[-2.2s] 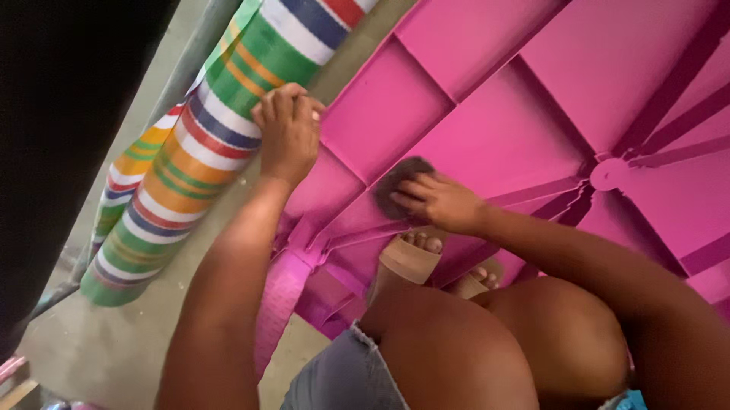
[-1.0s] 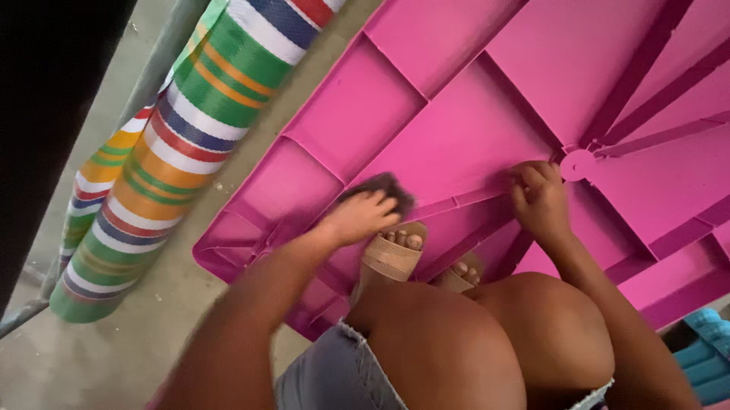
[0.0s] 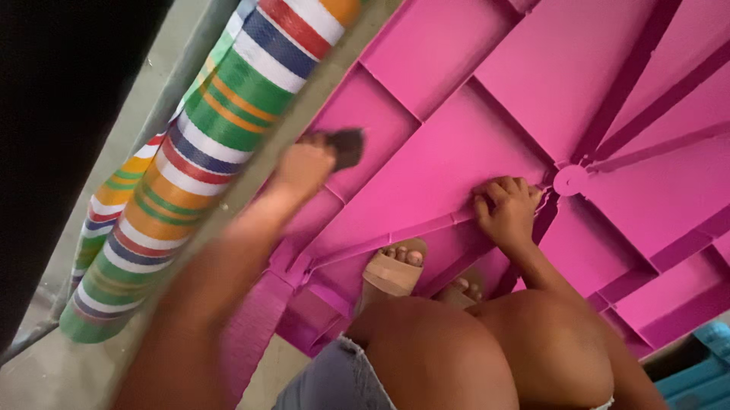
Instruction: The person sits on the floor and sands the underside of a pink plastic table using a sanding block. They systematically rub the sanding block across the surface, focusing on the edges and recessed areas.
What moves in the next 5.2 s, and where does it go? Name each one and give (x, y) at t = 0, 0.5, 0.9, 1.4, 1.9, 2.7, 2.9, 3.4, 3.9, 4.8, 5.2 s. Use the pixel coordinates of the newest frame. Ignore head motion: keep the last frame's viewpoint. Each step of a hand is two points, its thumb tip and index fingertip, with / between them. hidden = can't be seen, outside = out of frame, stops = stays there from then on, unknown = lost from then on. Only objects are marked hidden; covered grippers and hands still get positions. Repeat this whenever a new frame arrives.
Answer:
dark brown sanding pad: (340, 148) (309, 112) (351, 123) (373, 120) (347, 133) (313, 97) (327, 115) (375, 71) (370, 60) (410, 80) (393, 85)
left hand: (325, 154)/(322, 149) (307, 141)/(305, 131) (355, 138)/(348, 107) (390, 126)/(402, 105) (355, 146)/(381, 132) (321, 126)/(321, 93) (335, 133)/(342, 100) (389, 95)/(383, 58) (404, 67)/(414, 20) (430, 106)/(450, 94) (398, 128)/(396, 111)
right hand: (479, 199)/(483, 190) (483, 194)/(483, 186) (482, 196)/(483, 186) (467, 159)/(466, 148) (421, 92)/(416, 84) (417, 96)/(418, 85) (419, 100)/(417, 89) (486, 53)/(483, 40) (488, 53)/(502, 52) (501, 57)/(505, 57) (489, 63)/(494, 65)

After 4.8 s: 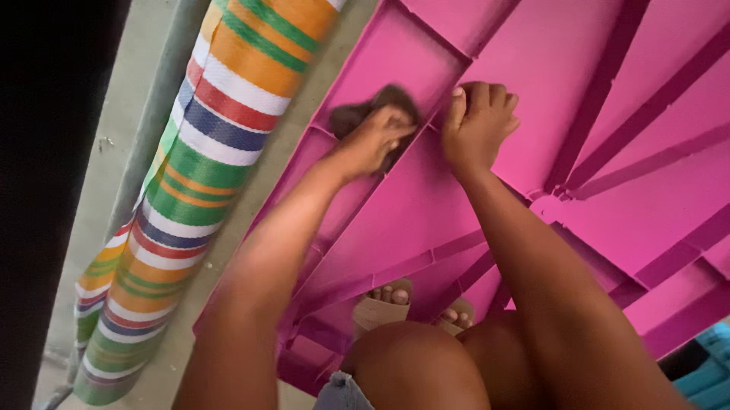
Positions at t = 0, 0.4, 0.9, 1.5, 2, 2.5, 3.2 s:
dark brown sanding pad: (374, 120) (358, 126) (252, 89) (507, 30) (460, 48) (439, 52) (406, 58)
left hand: (397, 142)/(415, 128) (369, 166)/(365, 149) (319, 101)/(303, 93) (482, 14)/(474, 9) (432, 45)/(432, 40) unknown
right hand: (458, 90)/(462, 89) (447, 97)/(453, 97) (444, 97)/(452, 98) (437, 102)/(446, 99) (437, 104)/(449, 105) stops

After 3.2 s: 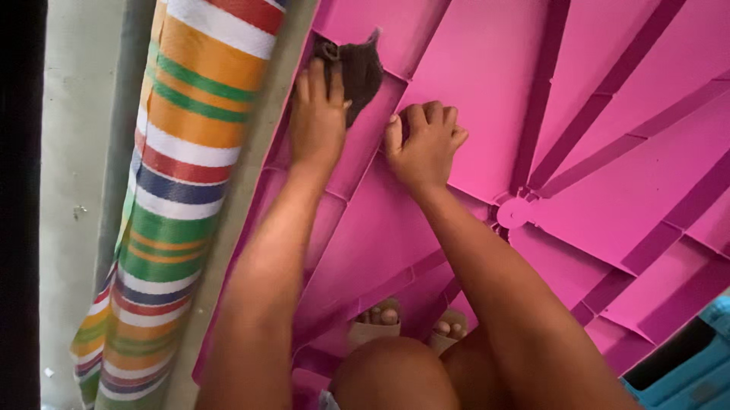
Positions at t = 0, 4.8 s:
left hand: (350, 95)/(340, 55) outside

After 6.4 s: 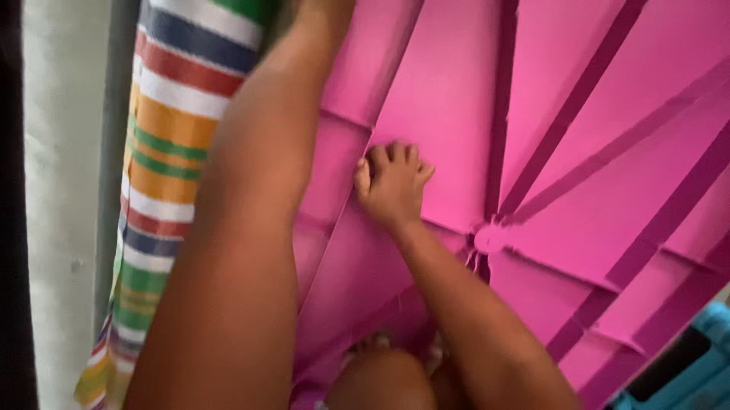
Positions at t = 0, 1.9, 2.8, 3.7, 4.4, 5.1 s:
dark brown sanding pad: hidden outside (226, 59) (332, 57) (188, 52) (411, 121)
left hand: (337, 36)/(337, 31) outside (261, 51)/(243, 21) (350, 190)/(327, 156) (352, 191)/(335, 162) (348, 177)/(332, 150)
right hand: (362, 165)/(372, 156) (366, 132)/(376, 126) (417, 157)/(415, 149) (319, 86)/(328, 48) (193, 73)/(176, 54) (422, 138)/(419, 117)

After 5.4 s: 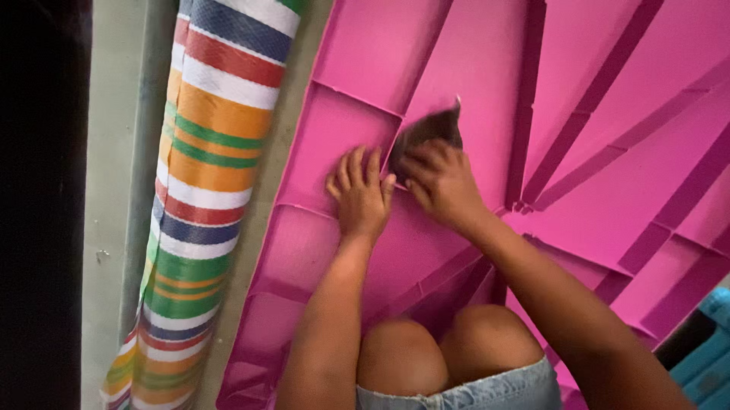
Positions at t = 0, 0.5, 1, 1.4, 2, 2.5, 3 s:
dark brown sanding pad: (427, 139) (416, 142) (489, 45) (437, 123) (451, 137) (437, 127) (441, 144)
right hand: (413, 182)/(406, 162) (413, 177)/(404, 159) (449, 75)/(451, 41) (441, 134)/(444, 101) (426, 97)/(425, 77) (443, 123)/(445, 118) (423, 54)/(427, 52)

